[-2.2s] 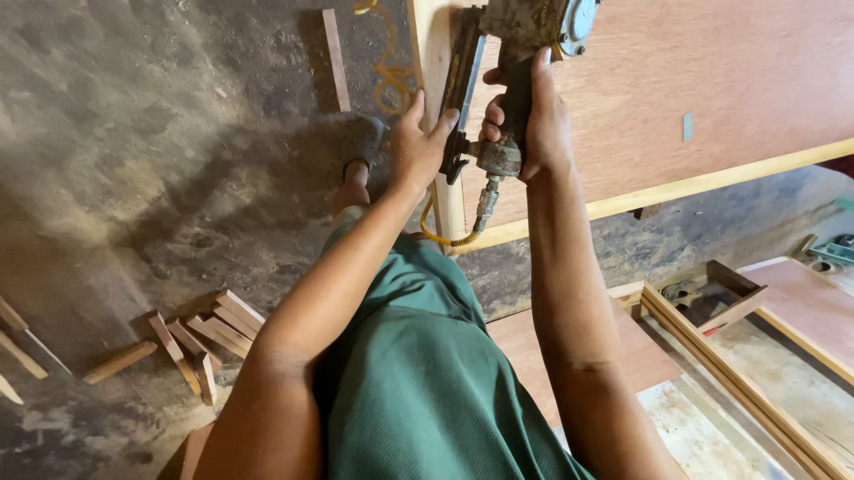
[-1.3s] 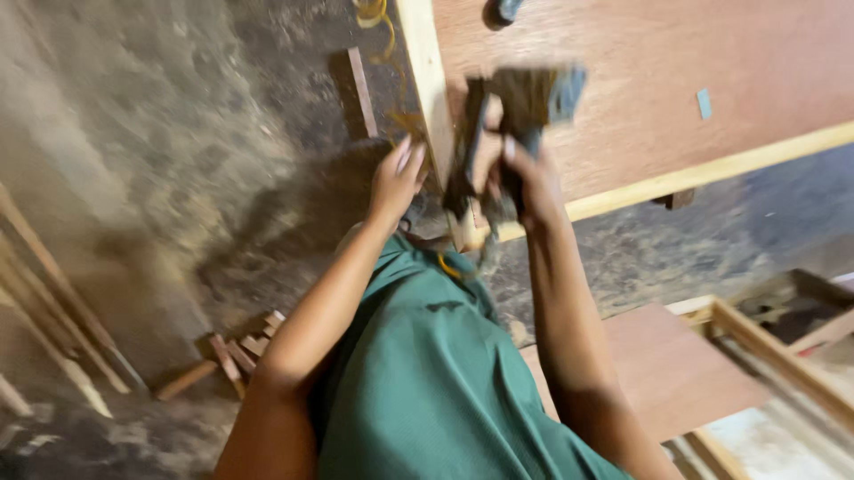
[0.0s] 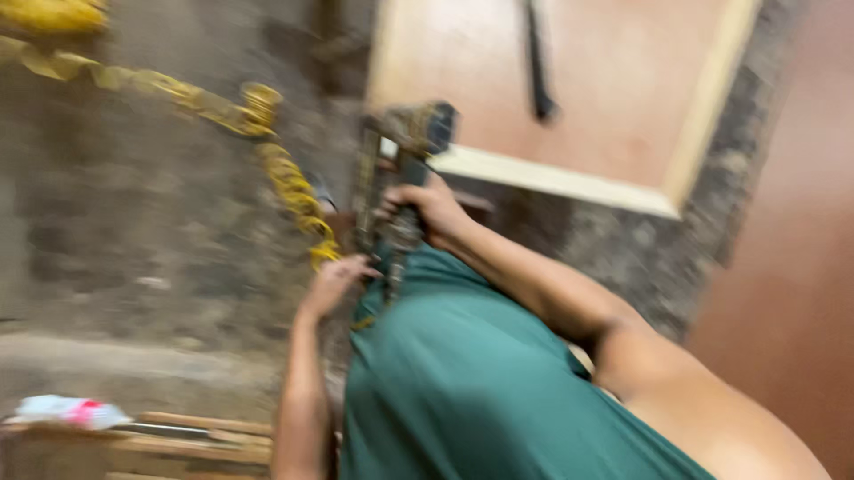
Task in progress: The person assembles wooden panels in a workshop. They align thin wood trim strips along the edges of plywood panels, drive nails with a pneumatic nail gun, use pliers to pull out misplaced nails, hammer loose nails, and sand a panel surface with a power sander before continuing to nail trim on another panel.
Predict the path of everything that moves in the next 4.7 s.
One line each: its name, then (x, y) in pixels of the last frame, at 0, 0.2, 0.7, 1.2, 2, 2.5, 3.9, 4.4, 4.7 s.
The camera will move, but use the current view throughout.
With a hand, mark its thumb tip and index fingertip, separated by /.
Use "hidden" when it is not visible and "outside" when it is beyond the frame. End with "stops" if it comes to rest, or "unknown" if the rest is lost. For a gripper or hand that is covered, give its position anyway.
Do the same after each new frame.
pneumatic nail gun: (404, 173) (354, 83) outside outside outside outside outside hidden hidden
yellow coiled air hose: (274, 153) (134, 8) outside outside outside outside hidden hidden hidden
left hand: (369, 257)/(382, 258) (269, 175)/(289, 181) outside/(92, 7) outside outside unknown
right hand: (398, 190)/(389, 164) (329, 68)/(318, 57) outside outside outside outside unknown

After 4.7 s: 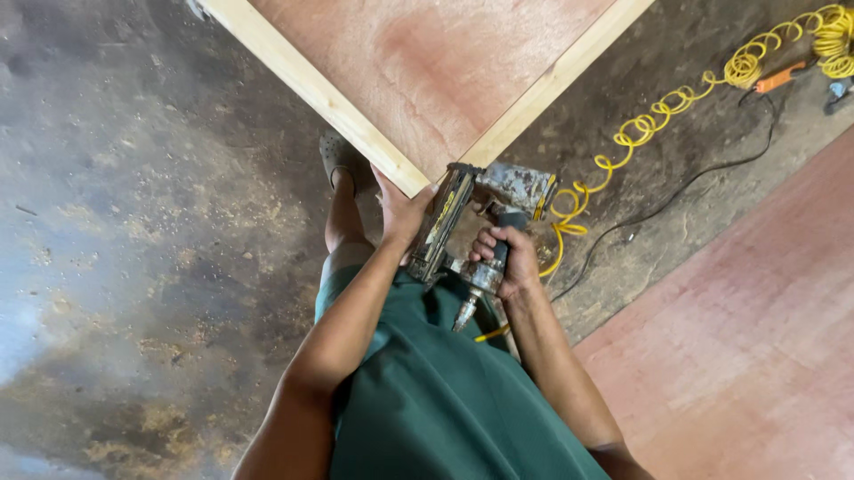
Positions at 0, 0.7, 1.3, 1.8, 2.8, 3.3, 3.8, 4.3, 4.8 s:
pneumatic nail gun: (487, 220) (508, 88) outside outside stops
yellow coiled air hose: (640, 128) (678, 97) outside outside stops
short pale wood trim strip: (314, 91) (233, 11) (230, 22) (223, 11) outside outside outside (256, 58) (260, 55)
left hand: (433, 189)/(372, 157) (383, 143)/(296, 114) (305, 86)/(221, 61) outside outside outside outside outside outside
right hand: (496, 226)/(492, 231) (510, 118)/(535, 75) (508, 9)/outside (415, 153)/(450, 163) (422, 146)/(455, 179) unknown

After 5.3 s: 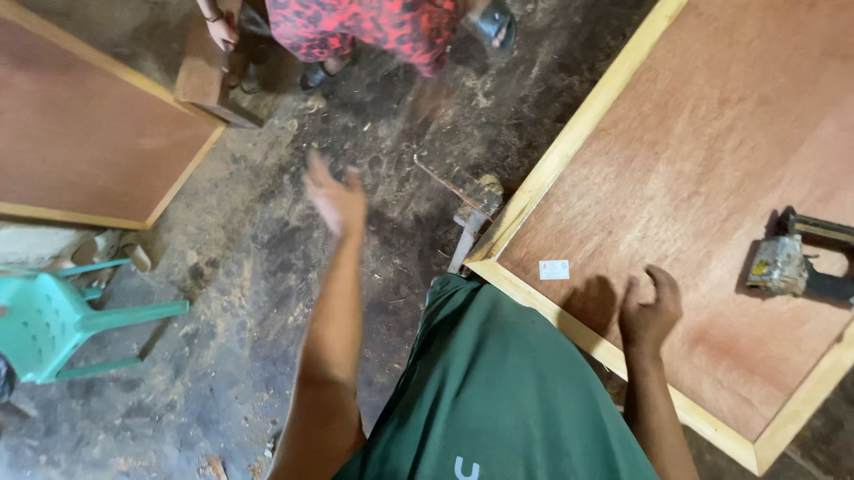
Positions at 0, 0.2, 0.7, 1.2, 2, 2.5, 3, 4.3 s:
red-handled chisel: hidden (324, 52) (324, 52) (666, 310) outside outside outside hidden
short pale wood trim strip: (607, 356) (607, 356) (617, 371) (623, 399) stops
left hand: (353, 162)/(308, 145) (290, 116)/(256, 106) (482, 126)/(495, 129) (605, 353)/(611, 359) (710, 435)/(735, 433) (707, 438)/(728, 440) (705, 442)/(732, 447) (680, 449)/(706, 452)
right hand: (636, 277)/(649, 269) (613, 280)/(625, 270) (609, 375)/(627, 371) (674, 400)/(704, 390) outside outside outside unknown

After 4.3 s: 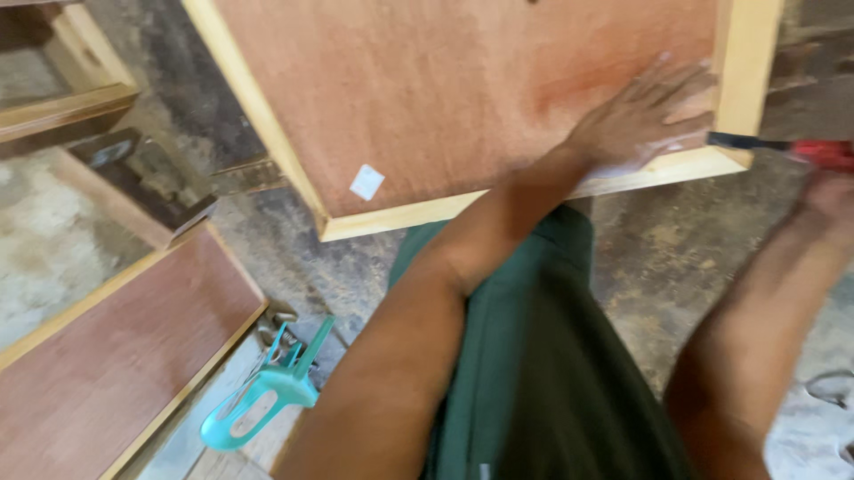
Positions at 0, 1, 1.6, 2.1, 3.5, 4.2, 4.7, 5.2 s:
red-handled chisel: hidden (835, 134) (791, 164) (773, 168) (801, 183) (808, 153) (682, 47) (607, 31)
left hand: (673, 148)/(712, 118) (673, 149)/(714, 113) (655, 156)/(693, 127) (672, 162)/(713, 126) (647, 158)/(664, 127) (648, 151)/(657, 96) (621, 146)/(607, 89) (585, 117)/(547, 75)

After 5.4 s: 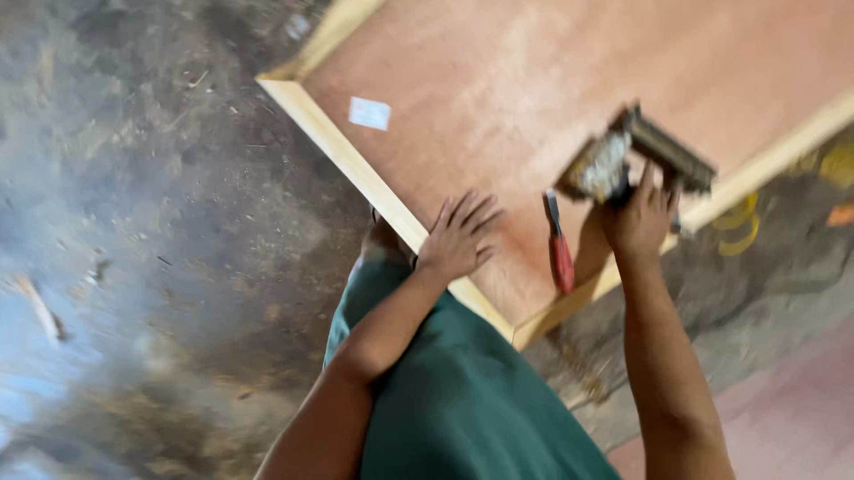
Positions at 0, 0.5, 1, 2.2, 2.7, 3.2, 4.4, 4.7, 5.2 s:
pneumatic nail gun: (634, 163) (633, 167) (639, 206) stops
red-handled chisel: (559, 251) (559, 251) (577, 297) (534, 365) (537, 373) (537, 376) (552, 377) (545, 371) (541, 367)
left hand: (498, 252)/(502, 209) (500, 249)/(502, 208) (484, 261)/(486, 218) (482, 257)/(488, 215) (503, 354)/(542, 308) (506, 344)/(544, 306) (502, 345)/(538, 303) (511, 346)/(547, 303) (519, 352)/(551, 307)
right hand: (601, 196)/(650, 159) (607, 202)/(653, 158) (563, 297)/(575, 294) (535, 377)/(526, 356) (535, 381)/(526, 361) (536, 384)/(532, 363) (549, 387)/(547, 370) (540, 381)/(540, 365) (541, 378)/(540, 362)

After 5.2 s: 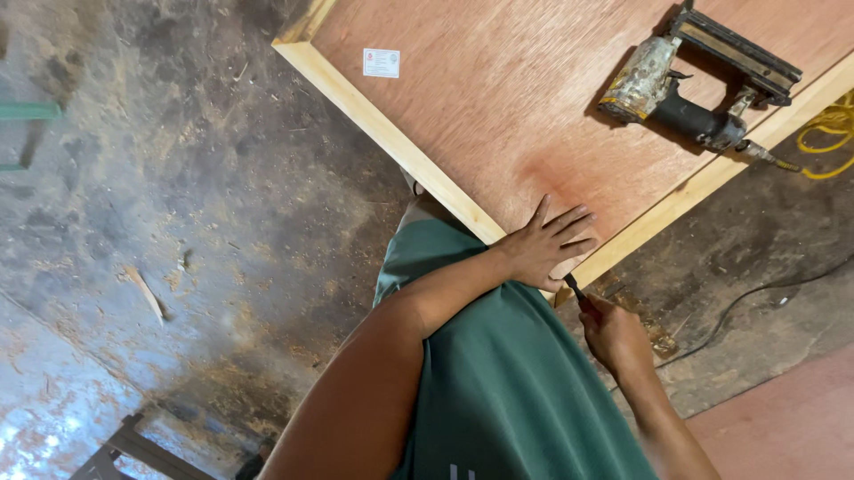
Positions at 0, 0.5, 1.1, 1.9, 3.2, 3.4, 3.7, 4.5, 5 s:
red-handled chisel: (584, 301) (585, 308) (592, 316) (598, 311) (593, 307) (591, 310) (595, 313) (637, 324) (602, 182)
left hand: (561, 290)/(593, 239) (526, 243)/(540, 202) (434, 155)/(392, 160) (446, 154)/(408, 158) (445, 151)/(407, 160) (449, 162)/(407, 168) (443, 153)/(407, 159) (437, 157)/(395, 165) (425, 145)/(396, 143)
right hand: (585, 314)/(584, 299) (583, 318)/(583, 305) (591, 327)/(590, 313) (597, 320)/(597, 311) (590, 315)/(593, 313) (588, 311)/(593, 304) (590, 322)/(594, 316) (625, 326)/(640, 330) (585, 194)/(613, 181)

